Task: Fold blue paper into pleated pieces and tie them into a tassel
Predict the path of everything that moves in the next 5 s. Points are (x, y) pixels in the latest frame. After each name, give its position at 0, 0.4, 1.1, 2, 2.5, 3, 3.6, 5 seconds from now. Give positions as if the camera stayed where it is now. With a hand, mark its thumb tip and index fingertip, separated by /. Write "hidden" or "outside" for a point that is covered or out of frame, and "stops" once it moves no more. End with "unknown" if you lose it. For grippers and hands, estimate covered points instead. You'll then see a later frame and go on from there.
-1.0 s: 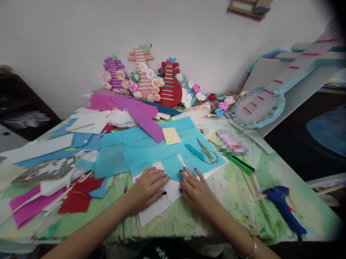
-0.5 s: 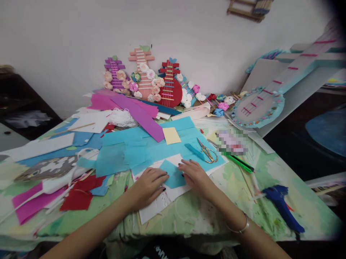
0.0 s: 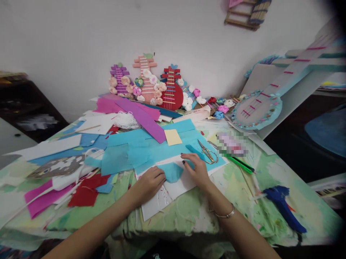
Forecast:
small blue tissue paper square: (171, 172) (174, 166) (175, 166) (175, 166) (175, 168) (175, 168) (176, 167) (176, 172)
left hand: (165, 179)/(167, 181) (172, 174)/(174, 174) (169, 172)/(172, 174) (168, 171)/(171, 173) (164, 174)/(171, 178) (165, 175)/(172, 179) (165, 173)/(172, 176) (172, 172)/(175, 169)
right hand: (185, 163)/(179, 158) (182, 172)/(174, 168) (184, 172)/(177, 169) (180, 174)/(177, 175) (188, 173)/(181, 177) (187, 174)/(181, 177) (187, 174)/(182, 177) (181, 172)/(176, 169)

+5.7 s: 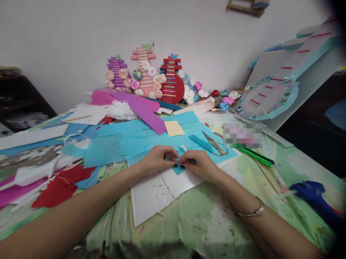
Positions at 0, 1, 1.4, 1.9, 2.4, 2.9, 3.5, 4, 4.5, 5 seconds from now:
left hand: (174, 164)/(178, 160) (172, 177)/(177, 180) (172, 181)/(176, 185) (181, 188)/(181, 175) (179, 187)/(182, 174) (178, 188)/(184, 175) (178, 188)/(183, 176) (180, 187)/(186, 171) (177, 191)/(179, 181) (174, 179)/(179, 176)
right hand: (186, 165)/(178, 165) (186, 165)/(177, 168) (186, 165)/(177, 168) (185, 165)/(178, 160) (185, 164)/(179, 160) (185, 165)/(180, 161) (189, 164)/(186, 155) (188, 164)/(186, 157) (188, 164)/(186, 157) (189, 163)/(186, 162)

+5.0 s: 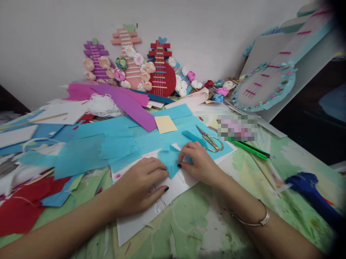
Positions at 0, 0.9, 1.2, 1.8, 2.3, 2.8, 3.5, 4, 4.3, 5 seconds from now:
small blue tissue paper square: (170, 160) (169, 160) (169, 160) (167, 157) (165, 159) (164, 157) (169, 160) (166, 162) stops
left hand: (165, 184)/(171, 180) (161, 175)/(168, 174) (162, 173)/(169, 172) (161, 175)/(170, 173) (153, 169)/(156, 175) (161, 166)/(163, 170) (156, 163)/(159, 165) (156, 168)/(159, 169) (155, 167)/(158, 171) (156, 169)/(158, 172)
right hand: (183, 162)/(179, 162) (182, 168)/(172, 170) (182, 169)/(171, 172) (177, 175)/(169, 181) (180, 175)/(171, 179) (174, 172)/(167, 167) (182, 161)/(176, 161) (177, 164)/(172, 168) (177, 166)/(172, 168) (176, 170)/(175, 176)

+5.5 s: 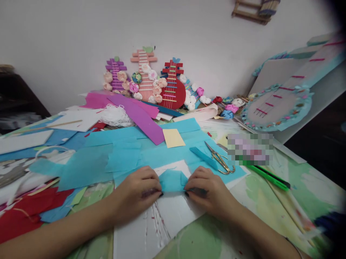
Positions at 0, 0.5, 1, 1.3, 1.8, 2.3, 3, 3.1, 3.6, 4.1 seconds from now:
left hand: (159, 188)/(161, 195) (157, 190)/(160, 196) (156, 190)/(159, 195) (156, 188)/(158, 193) (157, 188)/(158, 192) (158, 188)/(159, 192) (157, 189)/(167, 189) (157, 188)/(168, 190) (165, 202)/(168, 198) (163, 203)/(171, 195)
right hand: (190, 191)/(186, 194) (190, 195)/(185, 198) (190, 192)/(186, 195) (189, 192)/(187, 195) (187, 191)/(186, 194) (187, 190)/(186, 194) (187, 191)/(182, 189) (187, 191)/(180, 190) (183, 198)/(179, 198) (182, 201)/(179, 197)

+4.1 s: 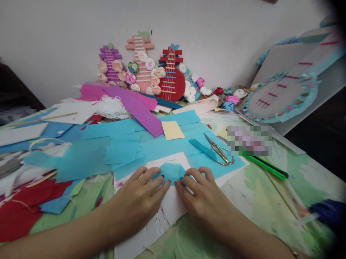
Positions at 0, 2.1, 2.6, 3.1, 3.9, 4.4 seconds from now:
small blue tissue paper square: (172, 173) (176, 177) (176, 179) (181, 183) (175, 189) (175, 178)
left hand: (162, 193)/(170, 185) (163, 188)/(171, 184) (156, 190)/(168, 183) (165, 190)/(174, 181) (167, 208)/(174, 178) (158, 185)/(165, 188)

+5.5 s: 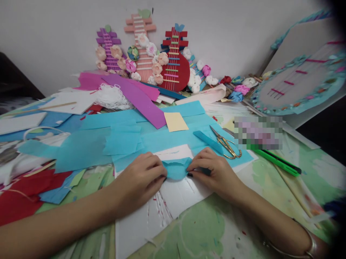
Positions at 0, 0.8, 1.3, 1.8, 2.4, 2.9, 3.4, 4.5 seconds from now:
left hand: (164, 175)/(166, 179) (163, 172)/(162, 177) (162, 173)/(161, 177) (162, 171)/(161, 177) (161, 173)/(166, 175) (165, 181)/(171, 181) (165, 184)/(176, 174) (162, 182)/(167, 182)
right hand: (191, 171)/(188, 173) (191, 170)/(192, 173) (191, 170)/(192, 174) (191, 168)/(193, 173) (192, 170)/(189, 171) (188, 173)/(181, 178) (187, 180)/(180, 174) (192, 181)/(184, 179)

